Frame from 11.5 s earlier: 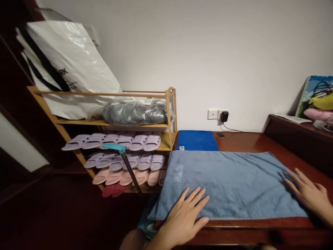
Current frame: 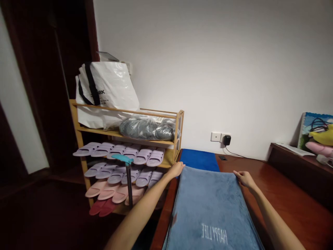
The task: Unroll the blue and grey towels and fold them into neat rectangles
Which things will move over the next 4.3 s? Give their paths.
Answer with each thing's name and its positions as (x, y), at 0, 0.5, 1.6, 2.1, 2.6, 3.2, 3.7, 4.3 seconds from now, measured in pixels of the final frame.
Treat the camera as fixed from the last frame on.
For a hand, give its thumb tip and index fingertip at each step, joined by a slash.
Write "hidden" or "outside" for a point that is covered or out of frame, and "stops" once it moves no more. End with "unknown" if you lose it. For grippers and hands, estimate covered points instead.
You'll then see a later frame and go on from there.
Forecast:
grey-blue towel with HAPPY LIFE lettering: (211, 208) (211, 213) (210, 238) outside outside outside (215, 223) (208, 193)
left hand: (186, 167)/(185, 164) (188, 167)/(188, 166) (198, 213)/(199, 196) (194, 241)/(199, 215) (182, 217)/(184, 206) (178, 206)/(173, 203) (168, 162)/(167, 164) (176, 139)/(174, 143)
right hand: (233, 170)/(238, 179) (230, 173)/(231, 175) (225, 215)/(223, 198) (231, 246)/(227, 218) (247, 231)/(245, 222) (263, 231)/(260, 228) (281, 186)/(274, 183) (255, 153)/(254, 159)

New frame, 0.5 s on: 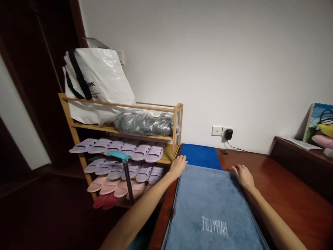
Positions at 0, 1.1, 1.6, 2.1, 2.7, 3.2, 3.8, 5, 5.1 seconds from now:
grey-blue towel with HAPPY LIFE lettering: (212, 208) (211, 236) outside outside outside (218, 231) (209, 194) (203, 197) (202, 195)
left hand: (188, 163)/(188, 161) (198, 210)/(199, 192) (194, 241)/(199, 213) (181, 215)/(183, 204) (177, 207)/(171, 203) (162, 162)/(162, 164) (172, 135)/(171, 139) unknown
right hand: (231, 168)/(232, 170) (226, 213)/(224, 194) (233, 245)/(229, 215) (249, 228)/(248, 218) (268, 232)/(264, 227) (294, 188)/(284, 182) (263, 150)/(261, 156) (217, 161)/(219, 157) (211, 166)/(213, 160)

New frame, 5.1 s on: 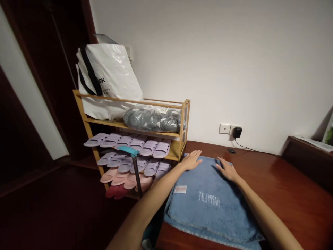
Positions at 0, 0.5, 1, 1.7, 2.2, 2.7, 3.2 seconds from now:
grey-blue towel with HAPPY LIFE lettering: (208, 194) (209, 197) (212, 204) (212, 202) (213, 202) (214, 205) (218, 218)
left hand: (200, 161)/(199, 152) (199, 167)/(196, 159) (201, 185)/(200, 172) (196, 199)/(195, 180) (203, 223)/(204, 199) (200, 234)/(203, 204) outside/(206, 217)
right hand: (218, 166)/(220, 159) (216, 172)/(219, 165) (220, 192)/(218, 179) (230, 234)/(224, 206) (230, 234)/(225, 207) (234, 242)/(228, 212) outside/(234, 229)

